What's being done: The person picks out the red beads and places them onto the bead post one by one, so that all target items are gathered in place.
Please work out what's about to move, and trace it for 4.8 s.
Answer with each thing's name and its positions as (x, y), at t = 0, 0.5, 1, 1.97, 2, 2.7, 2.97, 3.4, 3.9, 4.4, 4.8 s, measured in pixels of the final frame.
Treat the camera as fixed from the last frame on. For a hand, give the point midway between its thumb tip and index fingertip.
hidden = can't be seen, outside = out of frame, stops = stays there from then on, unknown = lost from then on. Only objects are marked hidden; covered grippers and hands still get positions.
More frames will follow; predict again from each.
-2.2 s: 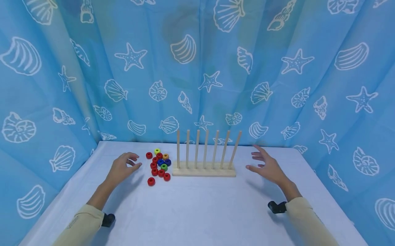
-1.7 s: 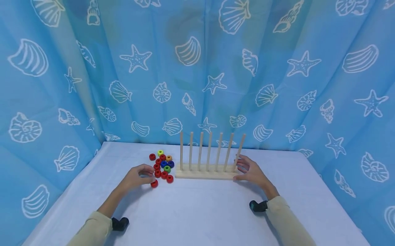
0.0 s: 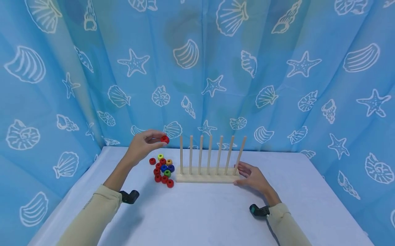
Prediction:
red bead: (165, 139) (178, 130) (181, 135) (181, 166) (181, 167) (182, 172) stops
left hand: (170, 139) (183, 129) (185, 132) (186, 161) (186, 162) (187, 168) (178, 158) (155, 154) (156, 159) (157, 159) (159, 154)

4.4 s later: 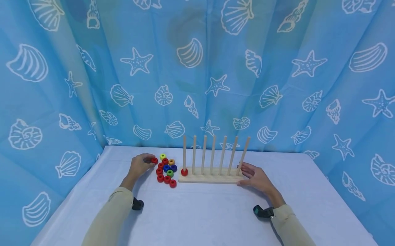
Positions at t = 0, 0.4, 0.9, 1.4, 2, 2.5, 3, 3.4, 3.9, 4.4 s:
red bead: (154, 161) (156, 155) (163, 139) (176, 129) (184, 135) (185, 137) (185, 152) (184, 161) (185, 166) (185, 168)
left hand: (160, 159) (161, 154) (168, 139) (180, 130) (187, 134) (188, 137) (188, 151) (188, 160) (188, 164) (188, 165)

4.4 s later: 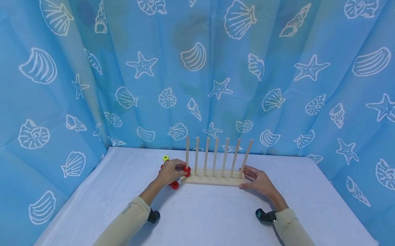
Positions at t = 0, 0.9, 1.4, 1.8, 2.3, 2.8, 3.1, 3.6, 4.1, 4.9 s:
red bead: (162, 173) (162, 173) (162, 173) (162, 173) (162, 172) (160, 169) (162, 161) (175, 149) (183, 138) (187, 136)
left hand: (191, 167) (170, 164) (166, 169) (166, 170) (166, 170) (165, 168) (167, 160) (179, 148) (187, 138) (191, 136)

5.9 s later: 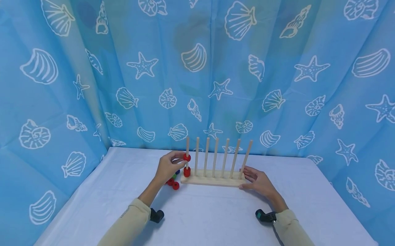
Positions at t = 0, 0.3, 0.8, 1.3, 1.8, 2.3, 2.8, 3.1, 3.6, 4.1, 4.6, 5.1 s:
red bead: (187, 158) (187, 162) (187, 166) stops
red bead: (164, 180) (164, 180) (164, 180) (164, 180) (164, 180) (164, 179) (163, 179) (162, 181) (163, 181) (161, 179) (159, 178) (159, 172)
left hand: (190, 156) (190, 161) (189, 164) (188, 165) (170, 164) (170, 173) (170, 176) (170, 177) (170, 177) (168, 175) (165, 175) (166, 169)

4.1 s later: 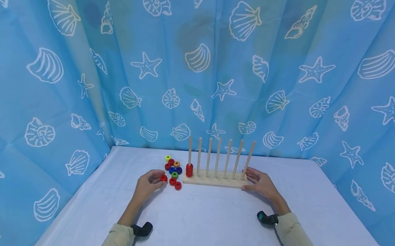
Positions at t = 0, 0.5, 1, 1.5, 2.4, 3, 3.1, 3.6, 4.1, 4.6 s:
red bead: (164, 178) (162, 178) (162, 172) (169, 152) (188, 135) (191, 141) (191, 145) (190, 160) (189, 163) (189, 163)
left hand: (170, 175) (168, 175) (169, 169) (175, 150) (194, 134) (196, 141) (196, 145) (194, 157) (194, 161) (194, 161)

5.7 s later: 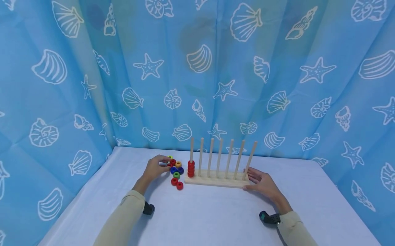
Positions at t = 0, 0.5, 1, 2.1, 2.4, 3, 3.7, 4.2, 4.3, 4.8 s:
red bead: (169, 165) (169, 166) (169, 164) (185, 133) (192, 134) (193, 137) (192, 157) (192, 159) stops
left hand: (175, 162) (174, 165) (174, 163) (188, 133) (195, 134) (195, 137) (195, 155) stops

